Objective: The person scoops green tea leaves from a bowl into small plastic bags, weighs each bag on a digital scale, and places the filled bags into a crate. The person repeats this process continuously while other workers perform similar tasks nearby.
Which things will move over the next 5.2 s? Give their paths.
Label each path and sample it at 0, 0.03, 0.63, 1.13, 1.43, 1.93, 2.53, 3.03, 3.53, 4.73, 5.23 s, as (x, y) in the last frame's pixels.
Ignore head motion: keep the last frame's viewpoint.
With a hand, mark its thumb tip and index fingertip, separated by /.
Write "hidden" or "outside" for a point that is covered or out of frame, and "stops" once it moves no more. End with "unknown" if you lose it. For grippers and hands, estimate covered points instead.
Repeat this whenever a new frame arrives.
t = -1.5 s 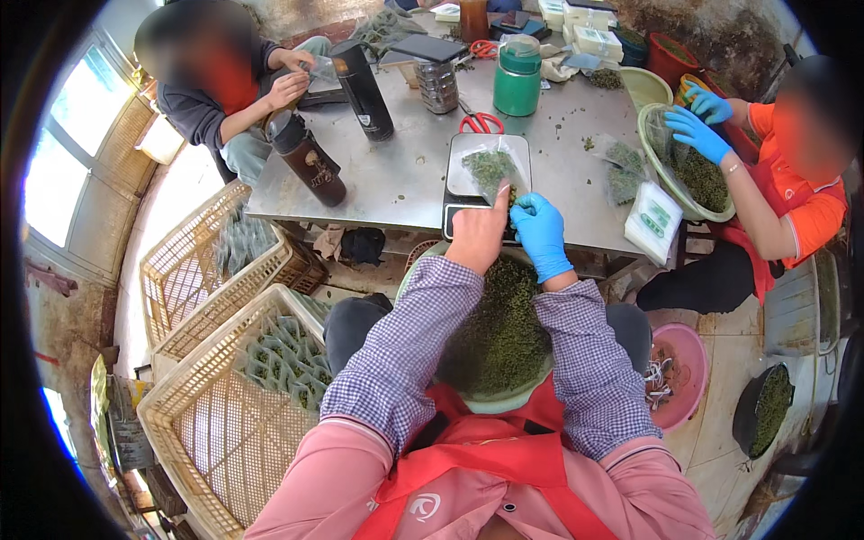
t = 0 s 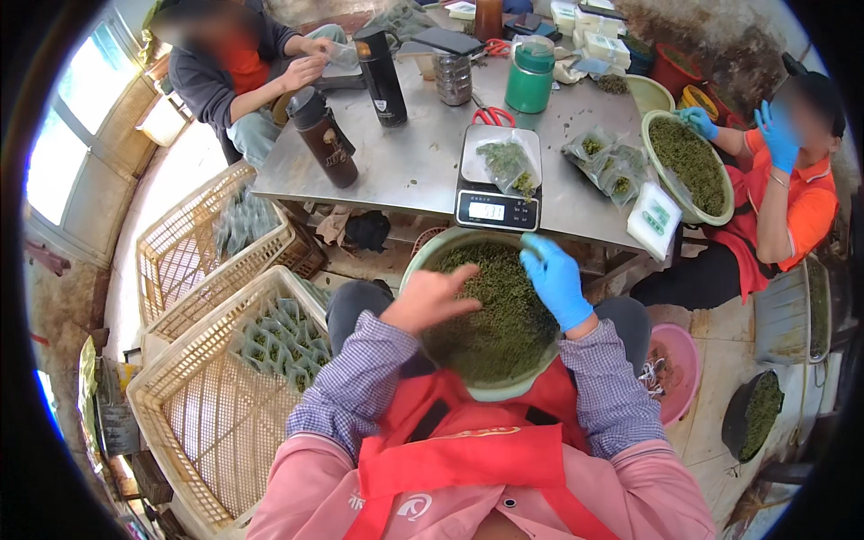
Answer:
small clear bag of tea leaves: (506, 165) (506, 165) (447, 190) (441, 208) (442, 207) (432, 208) (234, 371) (260, 361) hidden hidden hidden
small clear bag of tea leaves: hidden hidden hidden hidden hidden (583, 159) (502, 172) stops
left hand: (473, 298)/(472, 268) (467, 292)/(466, 258) (438, 213)/(420, 192) (441, 234)/(428, 200) (440, 240)/(427, 202) (444, 217)/(414, 202) (237, 374)/(237, 373) (279, 372)/(259, 372) (468, 313)/(466, 279) (478, 308)/(477, 297) (461, 294)/(459, 294)
right hand: (526, 259)/(525, 246) (532, 245)/(533, 228) (468, 216)/(460, 204) (458, 231)/(444, 219) (444, 231)/(435, 216) (568, 147)/(574, 130) (518, 254)/(509, 237) (493, 300)/(490, 279) (490, 300)/(493, 295) (487, 302)/(484, 294) (497, 300)/(491, 300)

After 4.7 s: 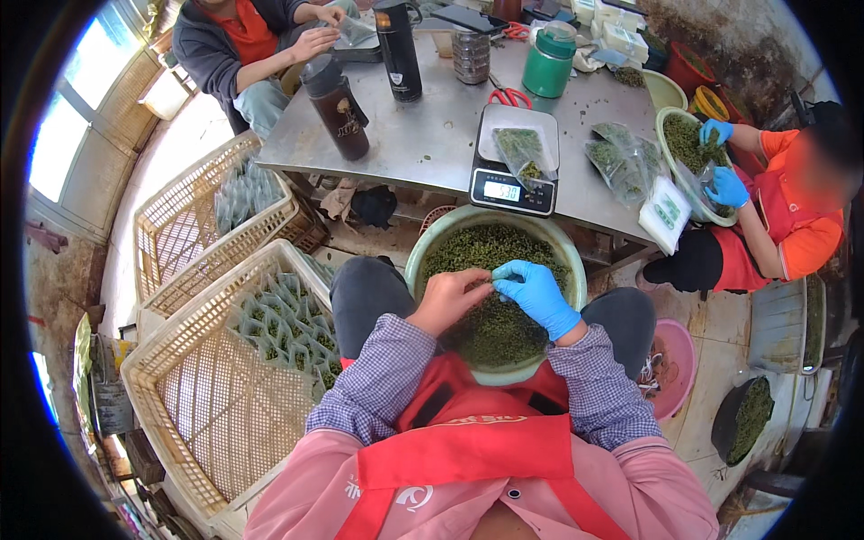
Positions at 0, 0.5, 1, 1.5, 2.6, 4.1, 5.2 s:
small clear bag of tea leaves: (521, 153) (521, 153) (521, 153) (521, 153) (516, 142) (464, 188) (441, 195)
left hand: (487, 289)/(486, 278) (469, 274)/(468, 274) (482, 281)/(481, 279) (485, 299)/(483, 293) (460, 207)/(452, 189) (447, 214)/(444, 180) (419, 189)/(428, 186)
right hand: (497, 283)/(494, 276) (508, 282)/(501, 281) (530, 245)/(525, 231) (509, 269)/(509, 264) (515, 176)/(516, 169) (462, 218)/(452, 198) (598, 151)/(590, 144)

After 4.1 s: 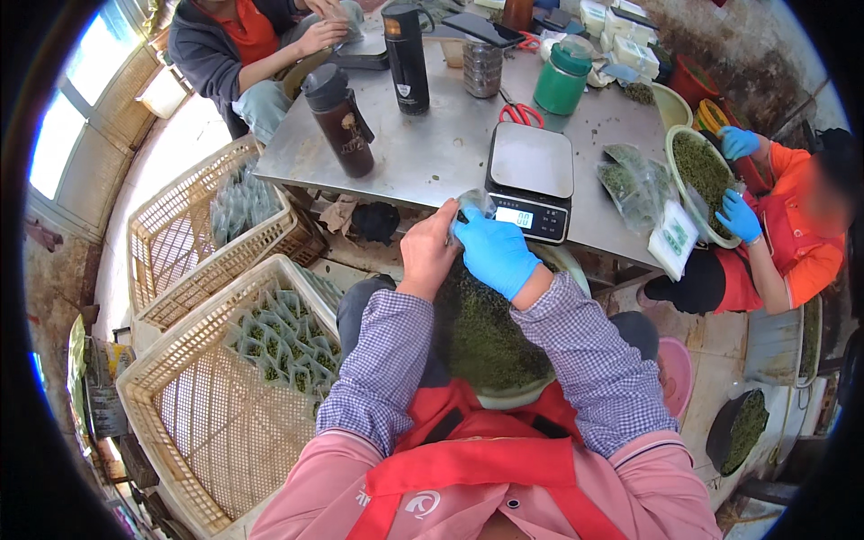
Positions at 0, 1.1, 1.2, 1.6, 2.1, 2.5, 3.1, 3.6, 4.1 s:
small clear bag of tea leaves: (471, 209) (446, 214) (428, 213) (230, 365) (249, 344) hidden hidden hidden hidden
small clear bag of tea leaves: hidden (618, 162) (601, 162) (528, 170) stops
left hand: (454, 237)/(452, 203) (426, 212)/(435, 207) (400, 220)/(410, 213) (225, 387)/(226, 377) (304, 386)/(284, 380) (444, 327)/(446, 303) (488, 317)/(488, 303) (498, 307)/(497, 289) (505, 323)/(503, 306)
right hand: (470, 243)/(460, 222) (608, 174)/(601, 165) (600, 170)/(592, 158) (553, 209)/(546, 189) (503, 320)/(508, 301) (506, 315)/(505, 308) (527, 202)/(535, 196) (509, 300)/(510, 294) (525, 274)/(529, 254)

